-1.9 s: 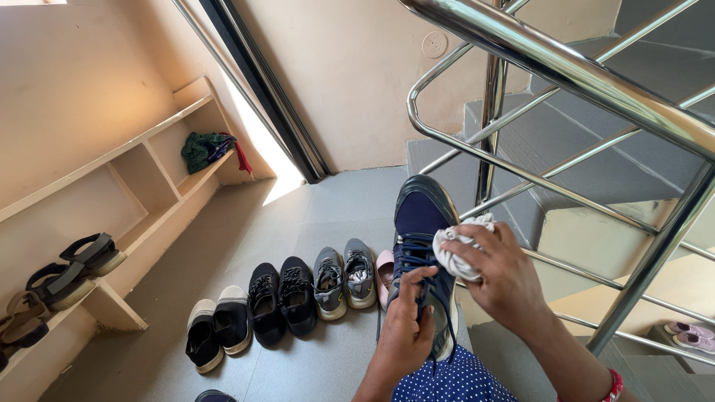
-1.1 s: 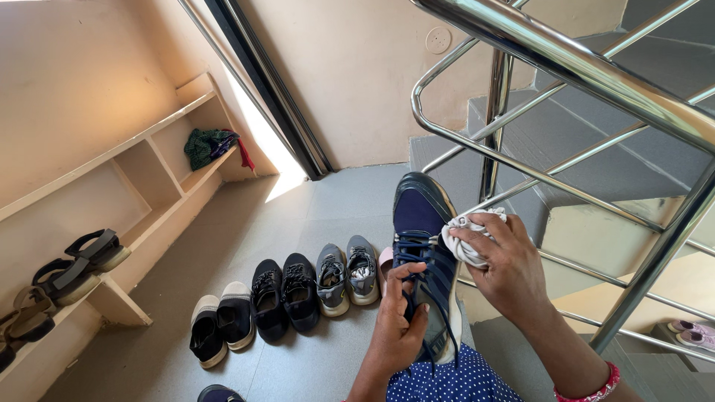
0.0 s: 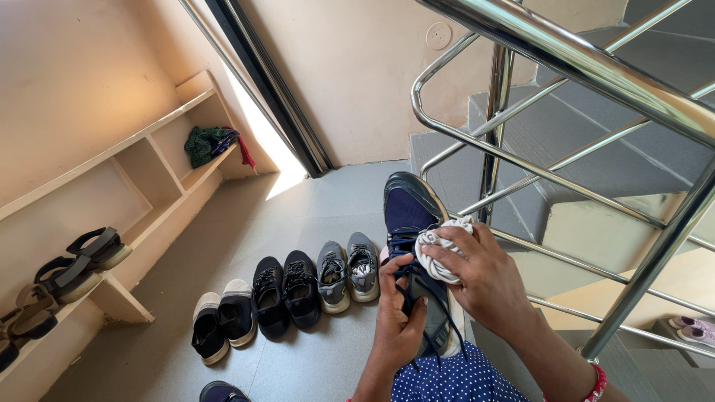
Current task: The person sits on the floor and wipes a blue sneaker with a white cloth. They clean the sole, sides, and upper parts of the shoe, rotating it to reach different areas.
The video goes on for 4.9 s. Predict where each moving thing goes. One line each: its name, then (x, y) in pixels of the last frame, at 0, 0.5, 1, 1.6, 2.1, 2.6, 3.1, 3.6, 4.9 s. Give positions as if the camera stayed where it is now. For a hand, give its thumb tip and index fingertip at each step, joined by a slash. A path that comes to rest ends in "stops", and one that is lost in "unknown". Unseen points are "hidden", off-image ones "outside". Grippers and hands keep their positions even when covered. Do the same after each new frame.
navy blue sneaker: (418, 257) (420, 258) (421, 254) (382, 246) (375, 243) (378, 241) (371, 246) (358, 243) (401, 245)
white cloth: (444, 250) (451, 251) (453, 254) (401, 244) (396, 246) (390, 247) (392, 248) (390, 260) (428, 256)
left hand: (425, 303)/(407, 255) (426, 302)/(405, 253) (426, 290)/(399, 245) (387, 274)/(369, 237) (375, 267)/(359, 231) (380, 268)/(366, 233) (371, 263)/(358, 225) (358, 263)/(343, 224) (362, 273)/(393, 233)
right hand: (441, 277)/(426, 247) (448, 277)/(432, 246) (452, 279)/(435, 251) (398, 265)/(386, 240) (394, 265)/(383, 240) (390, 269)/(376, 243) (389, 268)/(377, 244) (393, 280)/(376, 255) (421, 281)/(411, 254)

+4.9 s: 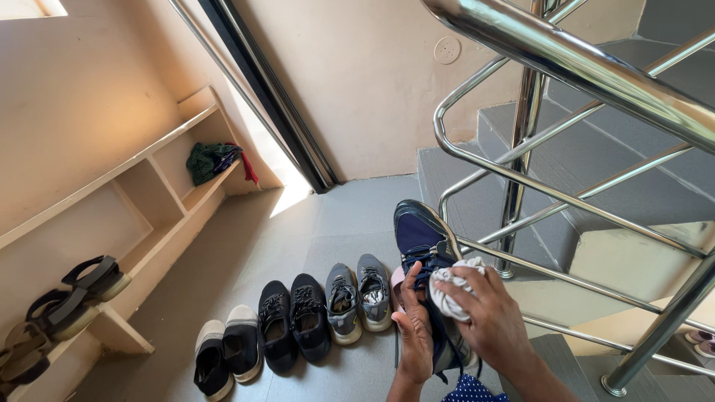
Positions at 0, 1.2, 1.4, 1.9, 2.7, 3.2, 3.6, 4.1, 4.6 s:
navy blue sneaker: (429, 279) (404, 317) (417, 323) (383, 325) (335, 327) (364, 283) (379, 262) (425, 270) (420, 279)
white cloth: (456, 288) (429, 328) (441, 310) (406, 332) (370, 342) (397, 299) (405, 292) (440, 278) (432, 291)
left hand: (390, 313)/(416, 263) (337, 345)/(384, 279) (342, 348)/(393, 284) (309, 361)/(365, 289) (258, 381)/(309, 300) (300, 318)/(341, 262) (331, 299)/(360, 246) (390, 304)/(401, 252) (392, 320)/(400, 261)
right hand: (449, 316)/(438, 286) (433, 359)/(415, 327) (438, 338)/(427, 302) (410, 361)/(388, 326) (376, 373)/(351, 344) (394, 324)/(377, 294) (401, 313)/(388, 285) (431, 300)/(424, 270) (429, 312)/(418, 285)

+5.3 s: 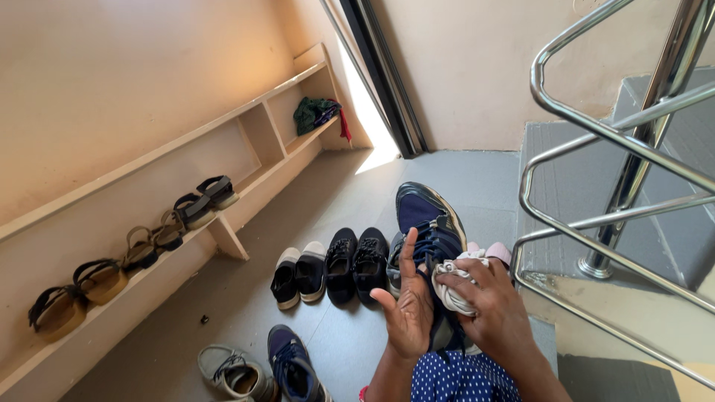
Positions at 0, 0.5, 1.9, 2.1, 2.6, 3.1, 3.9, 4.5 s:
navy blue sneaker: (433, 259) (481, 272) (534, 243) (516, 233) (509, 228) (502, 227) (525, 197) (504, 208)
white cloth: (458, 284) (513, 294) (563, 285) (559, 290) (561, 286) (593, 305) (594, 303) (612, 299)
left hand: (367, 293)/(413, 233) (408, 305)/(461, 239) (444, 273)/(509, 205) (431, 259)/(489, 196) (428, 262)/(488, 205) (525, 265)/(476, 188) (580, 257)/(526, 229) (549, 258)/(548, 268)
right hand: (454, 304)/(443, 275) (502, 315)/(496, 282) (551, 309)/(540, 278) (552, 311)/(537, 280) (544, 307)/(536, 271) (578, 279)/(586, 260) (578, 277)/(576, 258) (623, 271)/(612, 252)

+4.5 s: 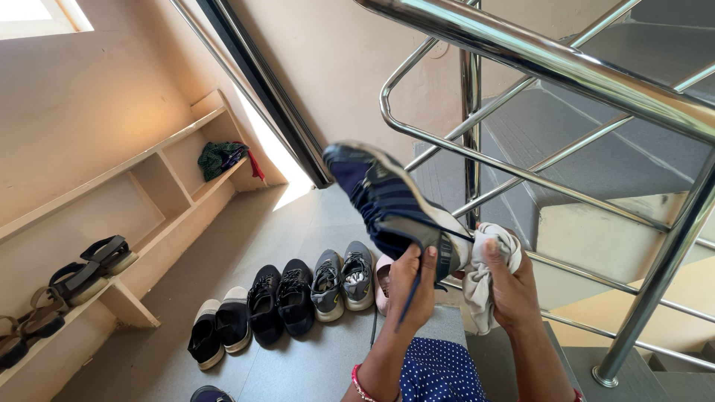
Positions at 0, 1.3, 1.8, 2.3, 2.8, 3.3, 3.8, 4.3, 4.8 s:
navy blue sneaker: (393, 212) (414, 267) (424, 261) (380, 242) (386, 238) (387, 241) (382, 241) (376, 248) (385, 254)
white cloth: (488, 271) (459, 261) (466, 264) (458, 257) (473, 258) (476, 259) (473, 259) (459, 265) (464, 260)
left hand: (434, 247)/(438, 256) (424, 273)/(417, 266) (424, 266)/(412, 248) (432, 279)/(422, 257) (433, 294)/(443, 263) (435, 294)/(447, 267) (437, 300)/(444, 267) (431, 290)/(415, 256) (433, 282)/(413, 246)
right hand: (489, 246)/(482, 233) (454, 273)/(458, 243) (460, 267)/(464, 239) (451, 275)/(455, 246) (465, 272)/(467, 240) (471, 277)/(469, 245) (470, 277)/(459, 247) (457, 282)/(449, 256) (456, 278)/(453, 253)

